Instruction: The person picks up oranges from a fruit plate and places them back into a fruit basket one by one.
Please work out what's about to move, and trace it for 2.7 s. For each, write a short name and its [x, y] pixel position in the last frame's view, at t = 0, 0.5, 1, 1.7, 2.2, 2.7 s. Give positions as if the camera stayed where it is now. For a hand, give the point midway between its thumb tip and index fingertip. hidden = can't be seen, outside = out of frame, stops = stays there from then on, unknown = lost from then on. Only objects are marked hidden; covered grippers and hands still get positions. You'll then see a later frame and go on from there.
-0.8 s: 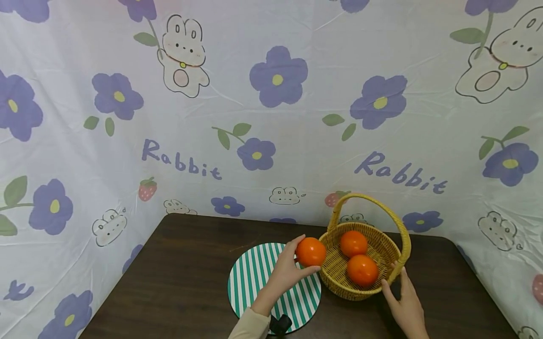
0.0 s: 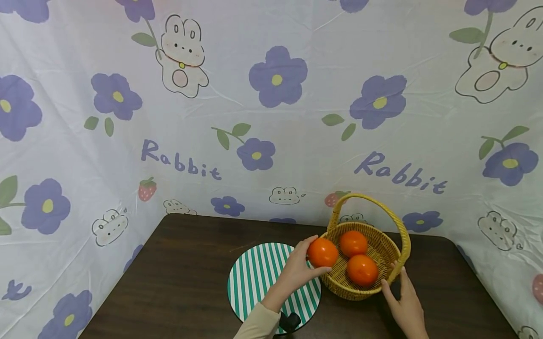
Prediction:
orange: [322, 253] [329, 253] [333, 255] [335, 258] stops
left hand: [323, 243] [330, 243] [335, 245] [336, 248] stops

